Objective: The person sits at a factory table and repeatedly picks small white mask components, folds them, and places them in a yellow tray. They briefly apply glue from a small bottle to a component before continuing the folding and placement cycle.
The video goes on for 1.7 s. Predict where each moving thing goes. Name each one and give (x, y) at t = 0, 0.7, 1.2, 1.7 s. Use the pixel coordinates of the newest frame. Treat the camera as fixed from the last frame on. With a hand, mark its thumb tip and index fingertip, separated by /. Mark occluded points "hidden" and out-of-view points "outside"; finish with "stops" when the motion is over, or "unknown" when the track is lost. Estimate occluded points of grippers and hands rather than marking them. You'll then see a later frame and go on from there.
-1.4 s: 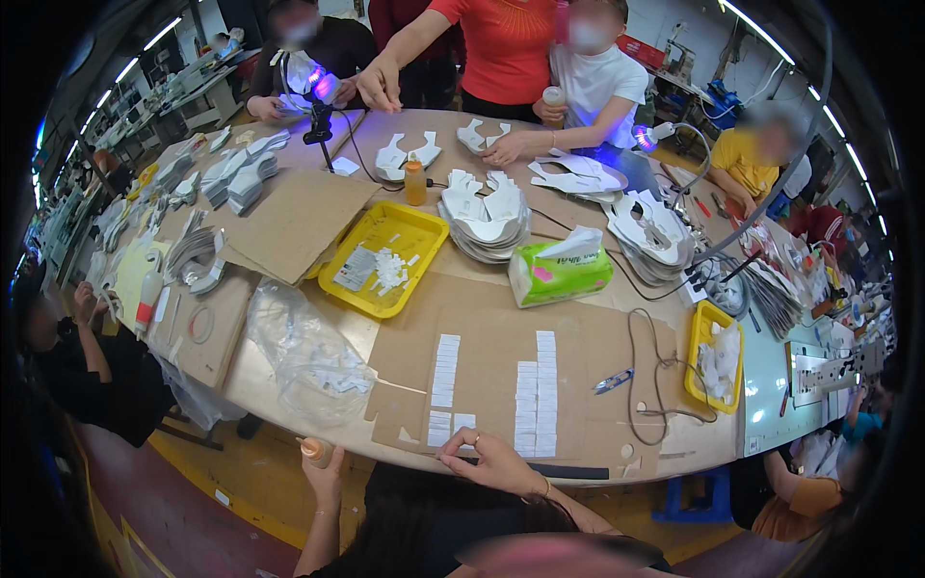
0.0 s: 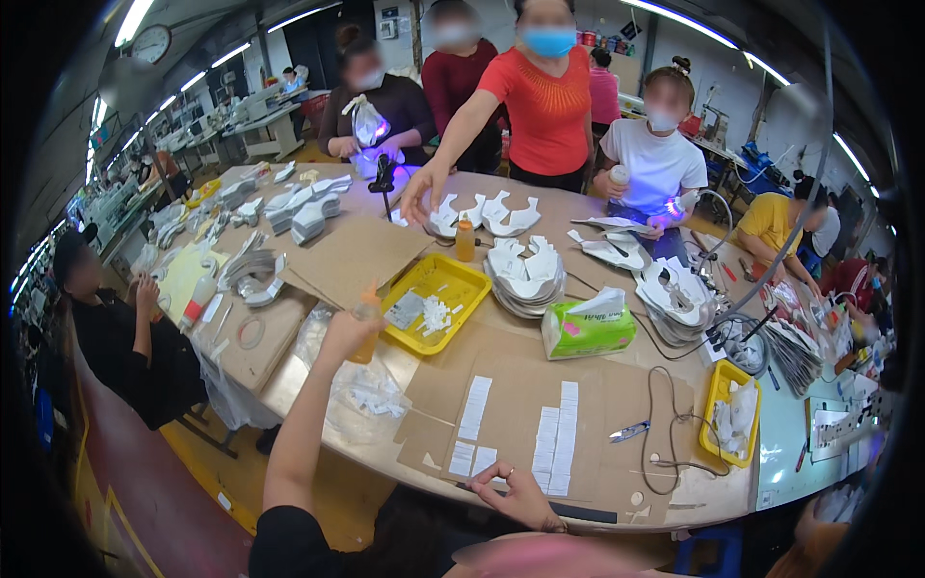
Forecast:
orange glue squeeze bottle: (363, 329) (376, 390) (375, 391) (306, 390)
left hand: (383, 323)/(369, 323) (397, 382)/(387, 383) (397, 382)/(387, 383) (324, 383)/(318, 379)

